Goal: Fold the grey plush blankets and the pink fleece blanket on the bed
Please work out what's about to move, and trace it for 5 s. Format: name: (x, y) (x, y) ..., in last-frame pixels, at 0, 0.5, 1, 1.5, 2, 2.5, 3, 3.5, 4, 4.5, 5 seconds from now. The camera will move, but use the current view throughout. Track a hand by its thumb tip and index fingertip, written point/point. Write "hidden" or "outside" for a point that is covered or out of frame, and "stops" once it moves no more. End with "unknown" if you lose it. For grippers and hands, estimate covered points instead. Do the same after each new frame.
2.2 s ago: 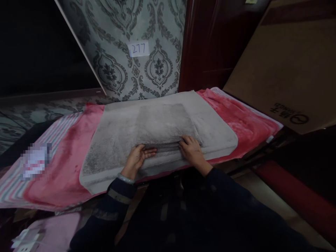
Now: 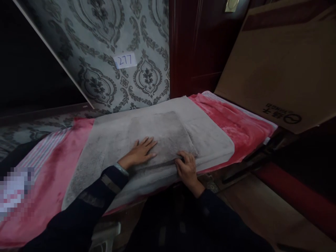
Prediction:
small folded grey plush blanket: (159, 137) (159, 140) (161, 140) (166, 140) (167, 137) (159, 136) (159, 136) (159, 139) (158, 138) stops
left hand: (156, 153)/(158, 141) (161, 125)/(161, 118) (159, 117)/(157, 113) (174, 122)/(174, 116) (171, 125)/(171, 118) (159, 159)/(161, 146) (156, 166)/(159, 153) (131, 165)/(131, 157) (147, 167)/(147, 155) (164, 164)/(163, 153) (143, 163)/(149, 154)
right hand: (177, 159)/(173, 161) (179, 160)/(174, 161) (179, 160)/(174, 161) (179, 161)/(174, 161) (179, 161)/(175, 161) (168, 157)/(164, 146) (171, 163)/(167, 153) (196, 152)/(196, 142) (191, 148)/(191, 148) (174, 150)/(176, 152) (170, 149)/(174, 148)

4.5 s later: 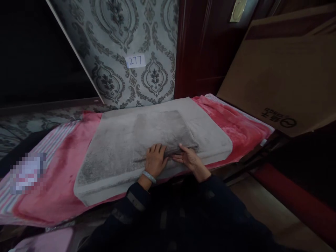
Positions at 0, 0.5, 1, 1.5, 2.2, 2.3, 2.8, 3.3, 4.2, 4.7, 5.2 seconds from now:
small folded grey plush blanket: (162, 132) (161, 131) (161, 131) (160, 133) (159, 135) (158, 135) (159, 136) (160, 138) (210, 145) (265, 152) outside
left hand: (166, 156)/(166, 146) (147, 154)/(152, 147) (144, 152)/(150, 145) (144, 156)/(148, 148) (130, 146)/(128, 141) (130, 144)/(128, 139) (135, 133)/(135, 133) (137, 130)/(140, 128) unknown
right hand: (176, 144)/(178, 146) (173, 143)/(176, 143) (169, 144)/(173, 140) (167, 145)/(171, 144) (188, 150)/(190, 149) (192, 146)/(192, 143) (183, 128)/(182, 127) (178, 124)/(175, 126) unknown

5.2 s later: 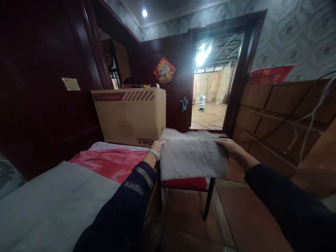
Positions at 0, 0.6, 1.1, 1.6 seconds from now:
left hand: (169, 139)/(167, 139) (169, 141)/(165, 144) (187, 152)/(186, 139) (187, 155)/(185, 140)
right hand: (210, 138)/(214, 141) (218, 142)/(219, 145) (196, 152)/(197, 139) (197, 152)/(197, 140)

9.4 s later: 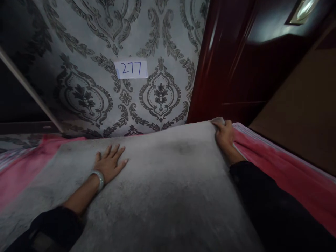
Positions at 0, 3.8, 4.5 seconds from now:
large grey plush blanket: (150, 178) hidden outside

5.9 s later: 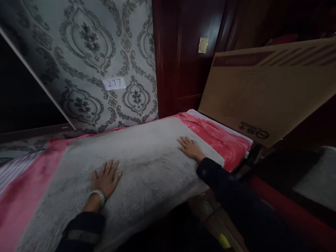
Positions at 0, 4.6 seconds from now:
right hand: (179, 148)/(177, 140) (190, 163)/(188, 155)

